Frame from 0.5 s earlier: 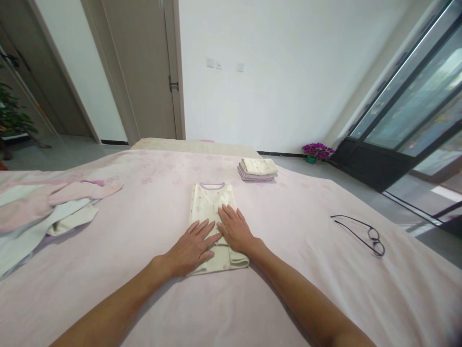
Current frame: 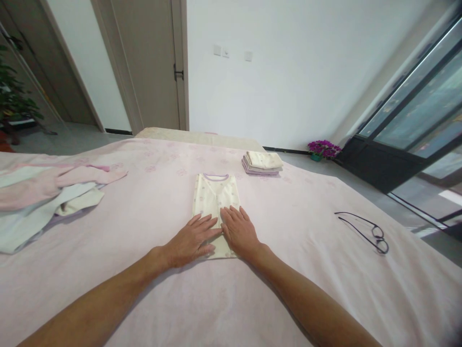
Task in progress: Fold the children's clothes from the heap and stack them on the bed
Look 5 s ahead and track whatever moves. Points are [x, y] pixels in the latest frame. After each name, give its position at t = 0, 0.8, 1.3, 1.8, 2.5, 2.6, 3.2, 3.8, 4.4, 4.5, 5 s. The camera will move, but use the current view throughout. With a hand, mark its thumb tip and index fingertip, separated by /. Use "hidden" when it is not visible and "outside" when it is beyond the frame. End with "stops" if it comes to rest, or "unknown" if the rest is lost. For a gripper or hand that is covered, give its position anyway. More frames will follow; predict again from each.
left hand: [214, 247]/[222, 230] [186, 224]/[198, 222] [192, 227]/[201, 232] [190, 222]/[201, 222] [193, 224]/[200, 221] [193, 224]/[200, 221] [197, 224]/[204, 219] [197, 225]/[201, 223] [197, 207]/[191, 215] [197, 205]/[193, 213] [196, 206]/[195, 192]
right hand: [223, 225]/[220, 210] [237, 221]/[230, 216] [236, 223]/[230, 223] [247, 213]/[242, 211] [245, 220]/[238, 213] [245, 219]/[238, 213] [240, 222]/[234, 214] [241, 228]/[233, 221] [240, 205]/[238, 198] stops

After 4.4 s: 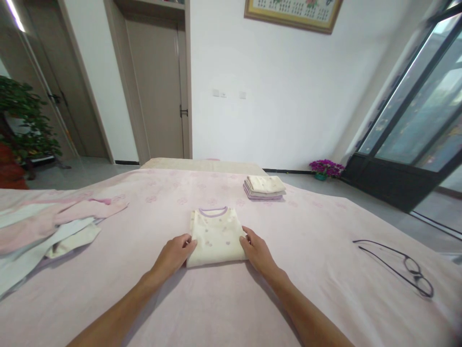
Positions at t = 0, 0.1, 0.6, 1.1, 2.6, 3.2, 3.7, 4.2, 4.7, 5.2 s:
cream patterned top with purple collar: [217, 237] [216, 237] [216, 239] [217, 239] [220, 245] [219, 245] [220, 247] [220, 243] [219, 226] [218, 220]
left hand: [196, 241]/[189, 251] [196, 239]/[191, 249] [194, 240]/[193, 224] [184, 258]/[199, 236] [195, 266]/[203, 247] [191, 268]/[204, 244] [191, 267]/[204, 244] [196, 259]/[204, 243] [198, 224]/[197, 233] [199, 213]/[195, 216]
right hand: [243, 237]/[240, 228] [244, 236]/[244, 225] [244, 240]/[241, 225] [252, 249]/[240, 233] [243, 256]/[237, 240] [241, 248]/[237, 240] [239, 244]/[237, 237] [238, 243]/[235, 233] unknown

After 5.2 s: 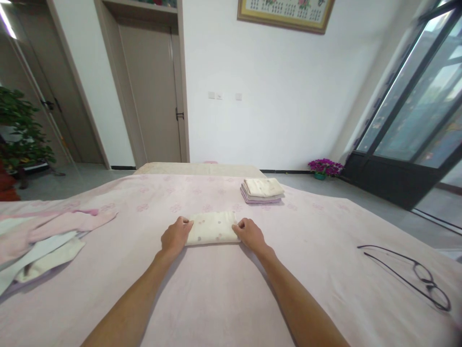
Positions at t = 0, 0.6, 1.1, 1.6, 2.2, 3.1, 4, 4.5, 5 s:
cream patterned top with purple collar: [212, 228] [212, 225] [211, 236] [211, 236] [211, 236] [216, 230] [273, 168] [265, 181] [265, 182]
left hand: [191, 221]/[187, 225] [196, 222]/[191, 215] [182, 238]/[192, 234] [189, 224]/[187, 218] [185, 232]/[188, 222] [199, 236]/[205, 233] [189, 228]/[195, 224] [191, 228]/[196, 227] [190, 229]/[197, 229]
right hand: [235, 226]/[239, 229] [236, 226]/[237, 218] [249, 234]/[241, 228] [237, 226]/[238, 221] [241, 233]/[236, 221] [209, 249]/[209, 225] [277, 172]/[272, 168] [267, 182]/[263, 179] [262, 183]/[260, 180]

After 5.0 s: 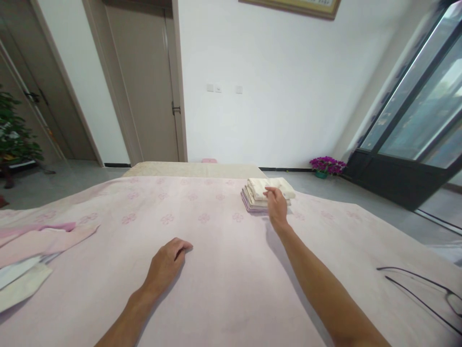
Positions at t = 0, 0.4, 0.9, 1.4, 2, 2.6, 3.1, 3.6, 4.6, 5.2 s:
white shirt with pink sleeves: [22, 257] [22, 257] [22, 257] [22, 257] [22, 257] [22, 257] [22, 257] [22, 257] outside [127, 292]
left hand: [182, 251]/[190, 250] [182, 251]/[190, 252] [181, 253]/[190, 252] [178, 253]/[187, 254] [186, 277]/[194, 258] [176, 292]/[185, 270] [172, 289]/[182, 273] [35, 257]/[33, 241] [15, 255]/[24, 243] [148, 281]/[156, 267]
right hand: [267, 192]/[264, 188] [248, 184]/[251, 180] [250, 184]/[252, 177] [215, 258]/[215, 240] [217, 267]/[216, 249] unknown

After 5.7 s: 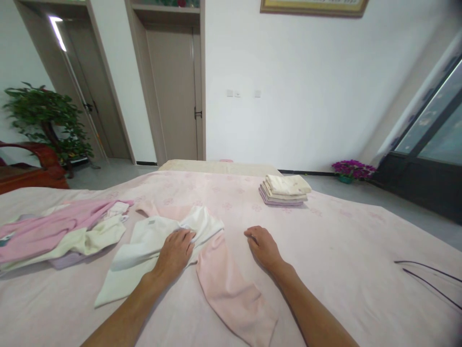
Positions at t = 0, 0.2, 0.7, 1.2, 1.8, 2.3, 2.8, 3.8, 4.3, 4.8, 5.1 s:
white shirt with pink sleeves: [177, 253] [177, 253] [177, 253] [177, 252] [177, 253] [192, 251] [210, 249] [243, 279] [229, 265] [234, 266] [233, 268]
left hand: [192, 243]/[196, 236] [192, 243]/[196, 236] [192, 242]/[196, 236] [192, 241]/[197, 236] [207, 249]/[212, 234] unknown
right hand: [252, 240]/[246, 236] [249, 240]/[244, 238] [234, 260]/[235, 255] [231, 259]/[233, 259] [213, 293]/[214, 293] [237, 242]/[236, 227] [258, 221]/[256, 228] [285, 195]/[288, 206] [257, 207]/[261, 213] [279, 226]/[282, 226] [285, 222]/[287, 221]

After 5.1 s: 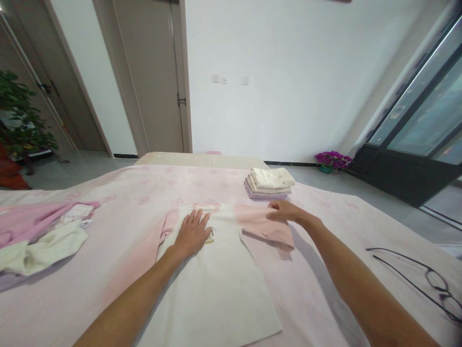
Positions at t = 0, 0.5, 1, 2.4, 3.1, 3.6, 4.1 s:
left hand: [209, 229]/[208, 215] [209, 228]/[209, 215] [209, 228]/[208, 215] [208, 227]/[207, 214] [110, 319]/[128, 296] [83, 232]/[91, 233] [78, 251]/[76, 245]
right hand: [268, 218]/[270, 215] [285, 215]/[290, 218] [292, 217]/[296, 214] [222, 224]/[226, 212] [220, 230]/[224, 217] stops

